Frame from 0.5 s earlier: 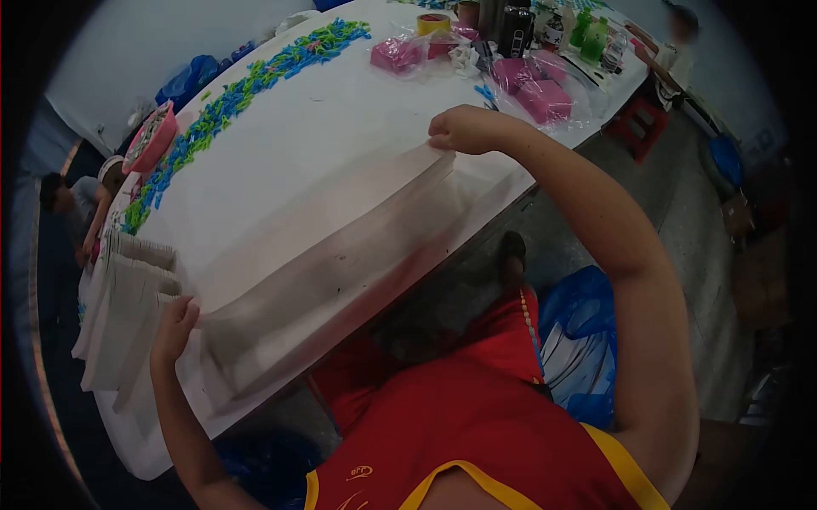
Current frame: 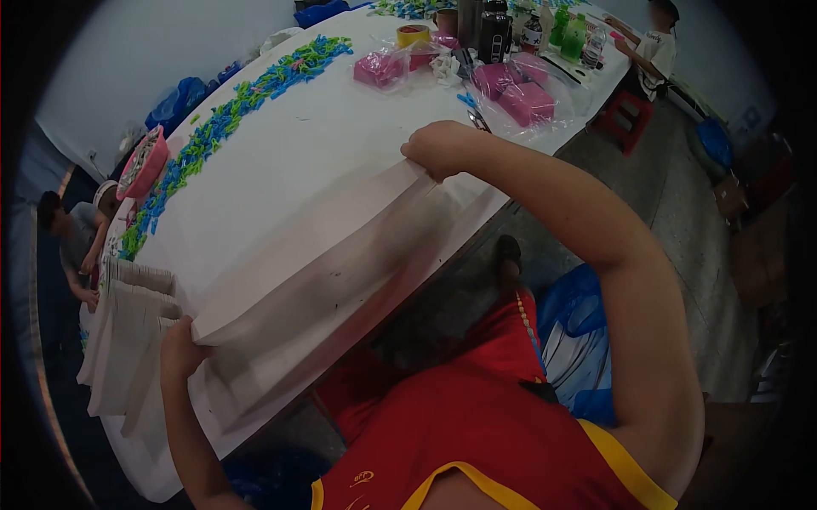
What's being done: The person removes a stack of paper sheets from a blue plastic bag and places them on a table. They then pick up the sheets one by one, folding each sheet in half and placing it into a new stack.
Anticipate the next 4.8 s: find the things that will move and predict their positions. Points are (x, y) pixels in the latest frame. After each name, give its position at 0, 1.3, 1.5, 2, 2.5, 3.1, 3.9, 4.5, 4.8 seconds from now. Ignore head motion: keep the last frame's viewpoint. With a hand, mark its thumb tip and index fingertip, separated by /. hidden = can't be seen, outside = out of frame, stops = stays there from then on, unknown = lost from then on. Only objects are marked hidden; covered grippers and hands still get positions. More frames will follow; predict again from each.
bundle of long white paper sheets: (315, 254) (318, 255) (318, 257) (320, 257) (313, 258) (304, 264) (232, 313) (127, 389) (136, 377)
left hand: (208, 354)/(195, 334) (182, 329)/(195, 335) (184, 327)/(199, 337) (185, 327)/(200, 335) (184, 331)/(198, 332) (186, 330)/(199, 329) (129, 384)/(142, 384) (93, 429)/(100, 431) (105, 421)/(114, 423)
right hand: (442, 177)/(427, 160) (404, 136)/(428, 148) (403, 144)/(431, 155) (401, 152)/(424, 159) (412, 162)/(419, 164) (421, 156)/(421, 162) (305, 168)/(319, 173) (112, 334)/(133, 317) (127, 331)/(153, 321)

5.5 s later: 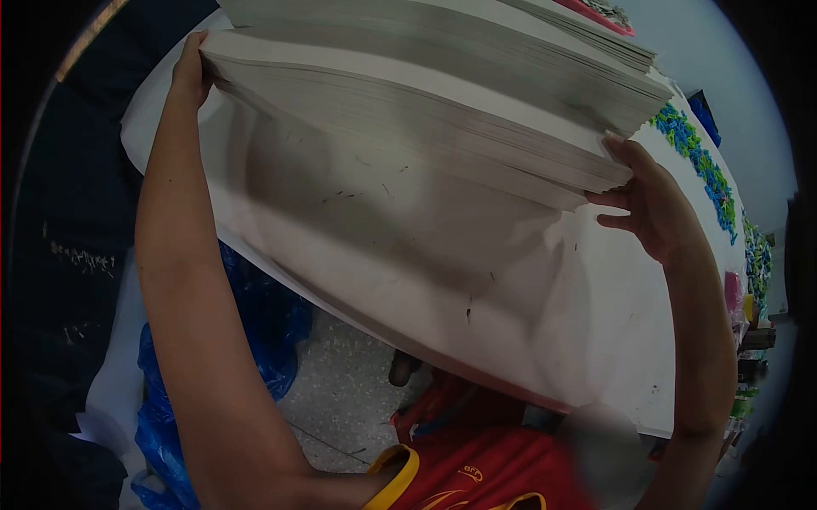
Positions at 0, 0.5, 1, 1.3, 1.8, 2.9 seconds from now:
bundle of long white paper sheets: (406, 88) (396, 84) (436, 96) (446, 97) (461, 99) (461, 99)
left hand: (205, 30)/(215, 37) (180, 52)/(206, 49) (183, 57)/(214, 37) (190, 53)/(211, 39) stops
right hand: (616, 139)/(601, 164) (614, 138)/(603, 162) (615, 142)/(597, 153) (618, 147)/(598, 155) (602, 206)/(606, 165) (613, 225)/(623, 190)

